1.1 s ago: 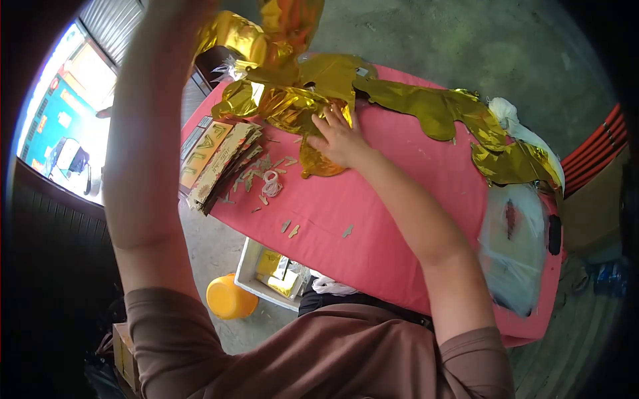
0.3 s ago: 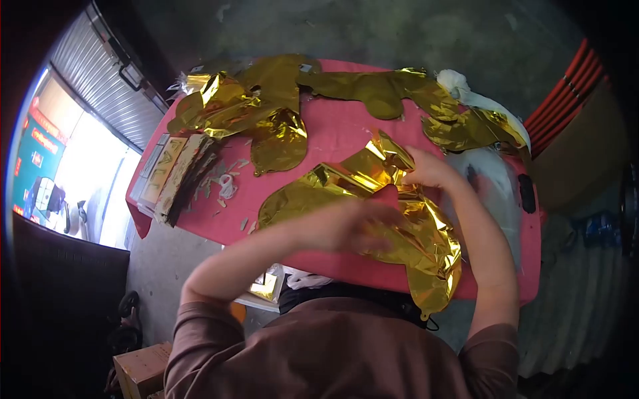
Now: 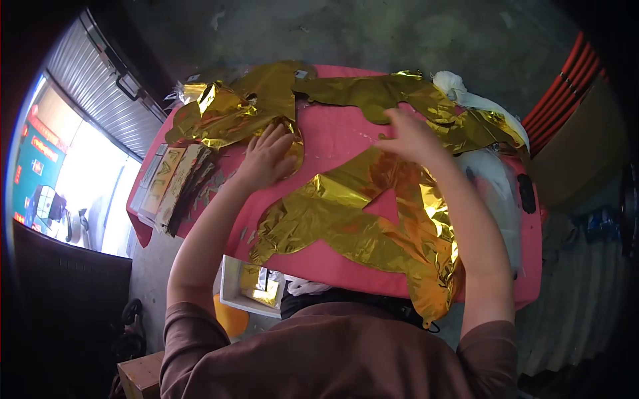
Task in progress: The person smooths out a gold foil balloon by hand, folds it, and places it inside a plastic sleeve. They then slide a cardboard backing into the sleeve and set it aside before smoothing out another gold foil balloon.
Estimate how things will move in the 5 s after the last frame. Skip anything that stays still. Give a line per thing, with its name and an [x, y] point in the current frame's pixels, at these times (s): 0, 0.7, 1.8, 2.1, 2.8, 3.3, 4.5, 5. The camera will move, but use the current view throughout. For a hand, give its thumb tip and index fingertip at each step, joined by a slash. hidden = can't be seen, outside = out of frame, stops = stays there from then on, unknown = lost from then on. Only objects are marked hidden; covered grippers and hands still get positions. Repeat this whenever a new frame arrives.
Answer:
gold foil letter A balloon: [367, 211] [367, 211] [363, 192] [317, 195] stops
gold foil letter L balloon: [379, 90] [379, 90] [383, 89] [384, 87] [406, 60] [388, 141] [344, 189] [341, 194]
left hand: [292, 160]/[290, 135] [285, 138]/[283, 118] [324, 111]/[327, 104] [324, 104]/[325, 103] [378, 36]/[372, 31] [354, 184]/[361, 174] [333, 153]/[333, 136] [348, 137]/[343, 132]
right hand: [380, 157]/[388, 119] [419, 117]/[419, 117] [425, 206]/[427, 190] [385, 200]/[382, 174] [383, 199]/[379, 175] [387, 168]/[383, 160] [349, 176]/[355, 147] [346, 192]/[355, 159]

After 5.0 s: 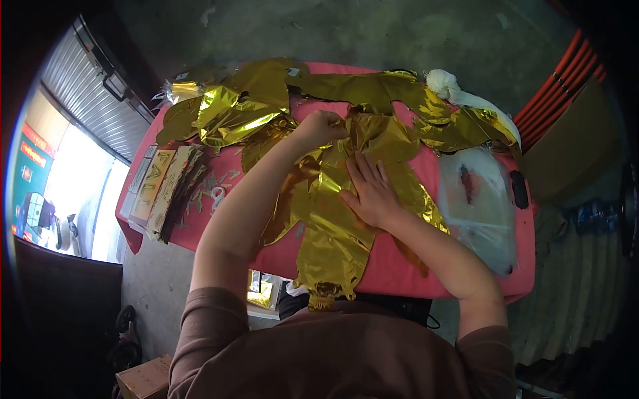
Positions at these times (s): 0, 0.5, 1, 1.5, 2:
gold foil letter L balloon: [339, 195] [340, 181] [337, 186] stops
left hand: [345, 136]/[339, 131] [324, 121]/[318, 114] [298, 181]/[301, 153] [303, 188]/[303, 159] [302, 189]/[302, 160]
right hand: [343, 192]/[352, 158] [341, 177]/[346, 150] [346, 176]/[352, 147] [338, 185]/[348, 151] unknown

